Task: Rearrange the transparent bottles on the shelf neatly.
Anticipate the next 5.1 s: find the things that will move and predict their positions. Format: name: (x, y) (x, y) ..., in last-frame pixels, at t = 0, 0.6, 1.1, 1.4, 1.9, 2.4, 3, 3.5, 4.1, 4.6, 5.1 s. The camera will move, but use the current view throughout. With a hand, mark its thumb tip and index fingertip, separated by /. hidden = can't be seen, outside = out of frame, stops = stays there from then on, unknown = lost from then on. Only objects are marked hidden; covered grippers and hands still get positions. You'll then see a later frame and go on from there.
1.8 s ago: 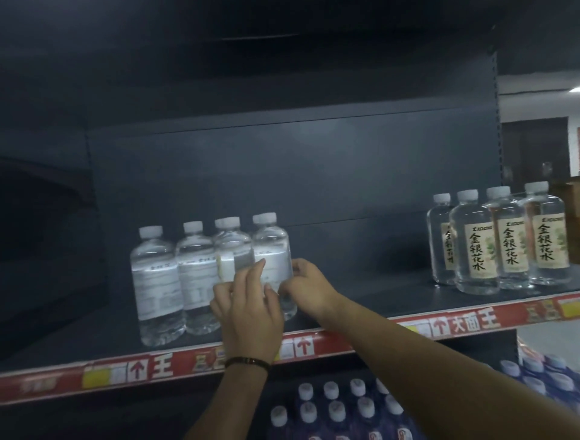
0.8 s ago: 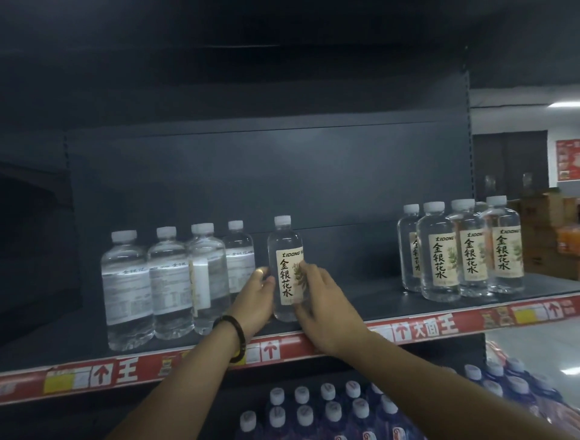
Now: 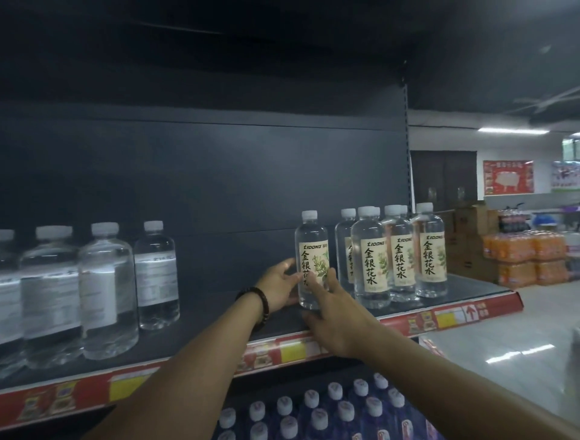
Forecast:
clear bottle with white cap and cream label: (313, 259) (325, 258) (320, 256) stops
clear bottle with white cap and cream label: (157, 275) (157, 275) (157, 275) (157, 275) (158, 275) (210, 276) (269, 270) (330, 263) (341, 261) stops
left hand: (302, 276)/(304, 263) (315, 277)/(314, 265) (173, 299)/(183, 284) (119, 326)/(138, 295) (125, 331)/(137, 298) (166, 312)/(179, 284) (252, 282)/(263, 270) (314, 276)/(323, 267) (321, 279)/(321, 266) (101, 312)/(115, 281) (58, 346)/(80, 288)
right hand: (305, 310)/(309, 269) (313, 308)/(322, 279) (229, 303)/(229, 294) (164, 303)/(176, 281) (136, 299)/(162, 275) (181, 293)/(218, 267) (277, 323)/(276, 268) (332, 331)/(332, 281) (337, 327)/(340, 287) (173, 329)/(180, 310) (107, 316)/(105, 298)

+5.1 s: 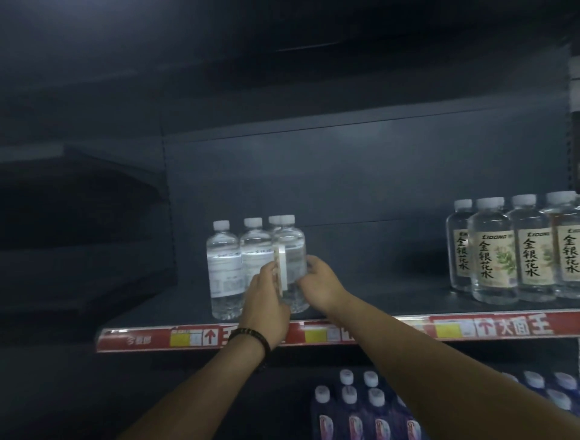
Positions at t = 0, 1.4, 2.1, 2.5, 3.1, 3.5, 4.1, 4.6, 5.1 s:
clear bottle with white cap and cream label: (290, 263) (383, 256) (440, 250) (434, 248) stops
clear bottle with white cap and cream label: hidden (283, 259) (283, 259) (283, 259) (283, 259) (283, 258) (332, 260) (347, 260) (421, 257)
left hand: (275, 299)/(282, 261) (367, 273)/(368, 253) (424, 267)/(425, 250) (399, 265)/(399, 253) (271, 283)/(268, 267) (271, 285)/(267, 269) (304, 277)/(306, 258) (338, 265)/(331, 261) (409, 269)/(406, 254)
right hand: (296, 283)/(291, 270) (380, 312)/(385, 265) (421, 294)/(431, 268) (427, 295)/(424, 266) (285, 276)/(293, 262) (280, 278)/(288, 259) (326, 278)/(337, 255) (353, 305)/(359, 257) (430, 332)/(430, 272)

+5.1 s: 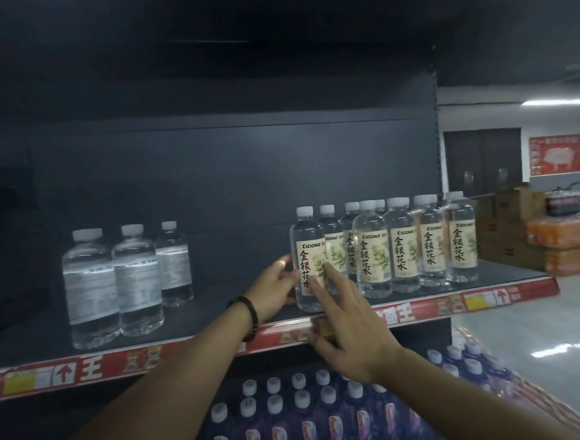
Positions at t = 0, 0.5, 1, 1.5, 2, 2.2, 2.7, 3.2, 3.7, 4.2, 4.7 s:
clear bottle with white cap and cream label: (308, 259) (340, 254) stops
clear bottle with white cap and cream label: (137, 280) (137, 280) (137, 280) (137, 280) (139, 278) (151, 278) (220, 269) (285, 258) (301, 254) (296, 253) (296, 253)
left hand: (299, 272)/(299, 256) (333, 277)/(329, 249) (303, 284)/(303, 264) (124, 309)/(122, 276) (121, 326)/(116, 284) (126, 313)/(119, 279) (214, 288)/(216, 270) (276, 280)/(283, 262) (295, 273)/(302, 258) (257, 278)/(267, 259) (70, 321)/(61, 299)
right hand: (308, 334)/(312, 274) (338, 326)/(343, 270) (326, 320)/(323, 293) (190, 310)/(188, 294) (149, 310)/(170, 279) (160, 309)/(159, 286) (229, 337)/(224, 272) (272, 307)/(284, 271) (281, 300)/(299, 270) (272, 300)/(269, 281) (123, 328)/(122, 308)

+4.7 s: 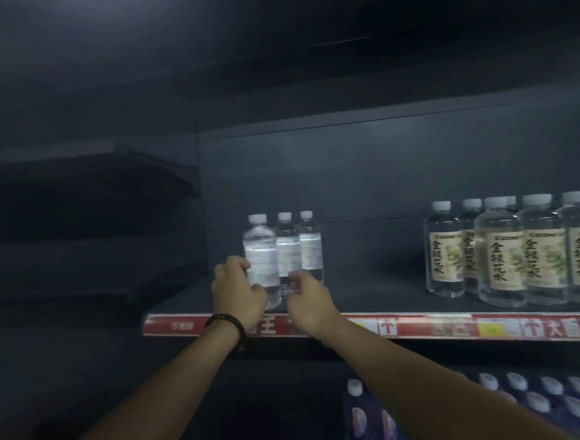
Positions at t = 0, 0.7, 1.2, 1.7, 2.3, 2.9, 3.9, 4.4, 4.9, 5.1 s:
clear bottle with white cap and cream label: (261, 261) (287, 261) (358, 258) (449, 256) (460, 254) stops
clear bottle with white cap and cream label: (310, 249) (310, 249) (310, 249) (310, 249) (310, 249) (310, 249) (326, 252) (353, 256) (385, 254) (400, 252)
left hand: (257, 286)/(251, 268) (280, 271)/(281, 277) (351, 257)/(347, 256) (448, 280)/(438, 260) (462, 278)/(454, 255) (310, 278)/(311, 269) (313, 280)/(312, 263) (348, 269)/(337, 254) (376, 272)/(376, 259) (388, 270)/(392, 258)
right hand: (294, 297)/(288, 281) (295, 287)/(293, 269) (377, 309)/(368, 265) (455, 325)/(457, 269) (464, 324)/(467, 273) (350, 285)/(351, 273) (320, 271)/(319, 261) (353, 286)/(349, 261) (383, 306)/(389, 268) (390, 306)/(400, 271)

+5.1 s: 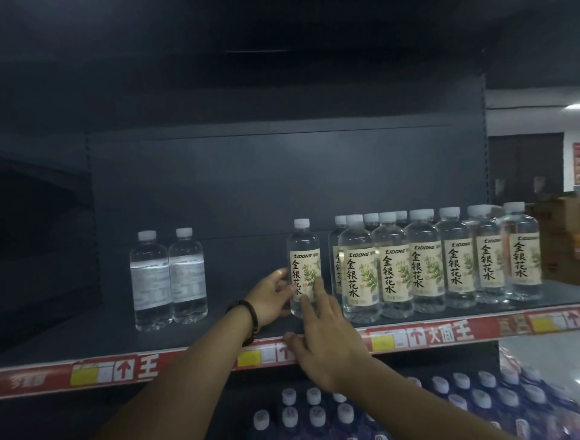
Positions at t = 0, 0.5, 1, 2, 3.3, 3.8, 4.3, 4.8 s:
clear bottle with white cap and cream label: (304, 268) (317, 266) (310, 265) stops
clear bottle with white cap and cream label: (188, 276) (188, 276) (188, 276) (200, 275) (320, 272) stops
left hand: (293, 287)/(299, 274) (305, 284)/(313, 272) (193, 289)/(194, 282) (191, 297)/(186, 281) (320, 300)/(317, 277) (312, 295)/(310, 279) (151, 305)/(136, 287) (157, 311)/(147, 291)
right hand: (286, 329)/(302, 288) (292, 323)/(311, 289) (252, 315)/(251, 304) (212, 303)/(202, 288) (321, 359)/(322, 296) (322, 339)/(315, 299) (193, 307)/(193, 295) (163, 308)/(155, 298)

